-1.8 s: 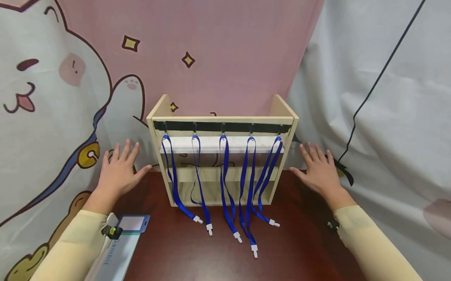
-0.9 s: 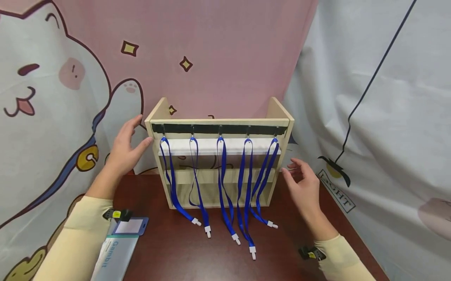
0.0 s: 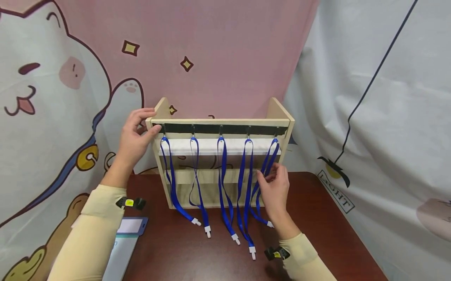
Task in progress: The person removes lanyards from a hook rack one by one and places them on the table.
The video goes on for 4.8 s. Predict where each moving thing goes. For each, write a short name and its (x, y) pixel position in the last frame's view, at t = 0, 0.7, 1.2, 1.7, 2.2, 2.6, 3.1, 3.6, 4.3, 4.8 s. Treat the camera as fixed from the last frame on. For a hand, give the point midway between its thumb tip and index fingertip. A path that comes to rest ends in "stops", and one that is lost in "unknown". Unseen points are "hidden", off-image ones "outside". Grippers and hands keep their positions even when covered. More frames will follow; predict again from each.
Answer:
blue lanyard with white clip: (261, 177) (261, 176) (271, 169) (291, 162) (306, 168) (307, 157) (299, 152) (298, 152) (298, 172) (293, 178)
right hand: (269, 169) (270, 170) (280, 163) (306, 151) (328, 142) (321, 134) (308, 131) (306, 138) (304, 157) (298, 166)

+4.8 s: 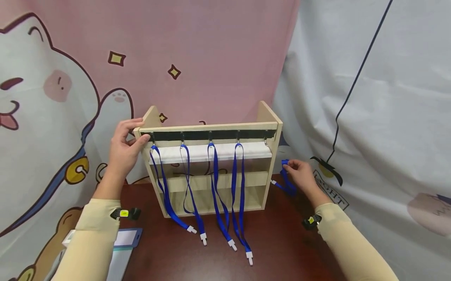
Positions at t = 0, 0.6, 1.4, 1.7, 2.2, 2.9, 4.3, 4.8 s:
blue lanyard with white clip: (286, 180) (282, 185) (280, 191) (280, 191) (280, 191) stops
right hand: (291, 167) (287, 175) (284, 184) (284, 186) (286, 184) (289, 184) (242, 183) (234, 182)

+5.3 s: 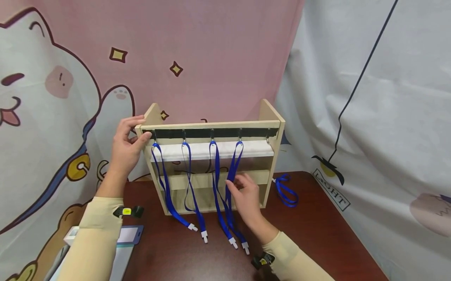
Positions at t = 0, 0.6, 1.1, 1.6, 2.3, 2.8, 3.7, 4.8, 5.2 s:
blue lanyard with white clip: (230, 190) (229, 188) (234, 181) (236, 176) (241, 177) (254, 178) (293, 185) (321, 184) (323, 190)
right hand: (232, 182) (230, 181) (239, 179) (243, 174) (249, 166) (263, 162) (305, 166) (336, 170) (337, 178)

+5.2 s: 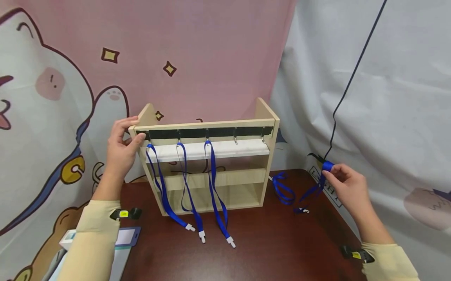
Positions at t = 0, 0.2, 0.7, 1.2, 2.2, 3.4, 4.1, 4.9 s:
blue lanyard with white clip: (319, 187) (321, 193) (314, 200) (309, 207) (306, 212) (307, 216) stops
right hand: (332, 175) (334, 177) (327, 186) (320, 196) (316, 214) (298, 187) (238, 176) (214, 172)

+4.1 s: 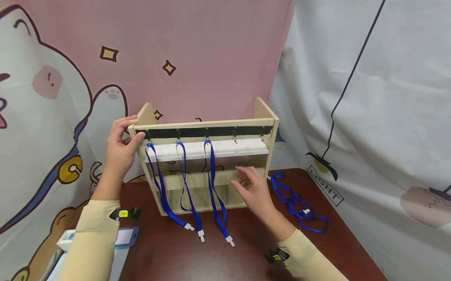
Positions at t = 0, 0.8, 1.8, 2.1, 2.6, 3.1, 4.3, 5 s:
blue lanyard with white clip: (214, 191) (214, 191) (210, 186) (211, 183) (210, 185) (223, 187) (273, 185) (289, 188)
right hand: (238, 176) (213, 171) (212, 173) (213, 171) (216, 165) (229, 161) (283, 158) (298, 163)

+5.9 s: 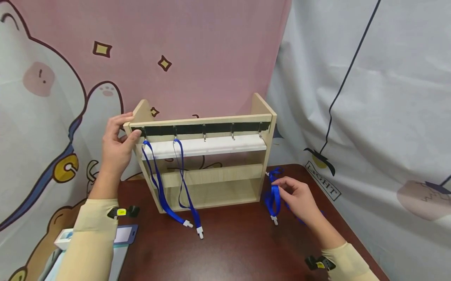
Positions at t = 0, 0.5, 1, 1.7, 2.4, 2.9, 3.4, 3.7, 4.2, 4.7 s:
blue lanyard with white clip: (273, 201) (270, 210) (271, 213) (272, 211) (269, 210) stops
right hand: (280, 186) (281, 200) (286, 205) (286, 201) (282, 201) (281, 201) (266, 194) (242, 193) (202, 181) (187, 174)

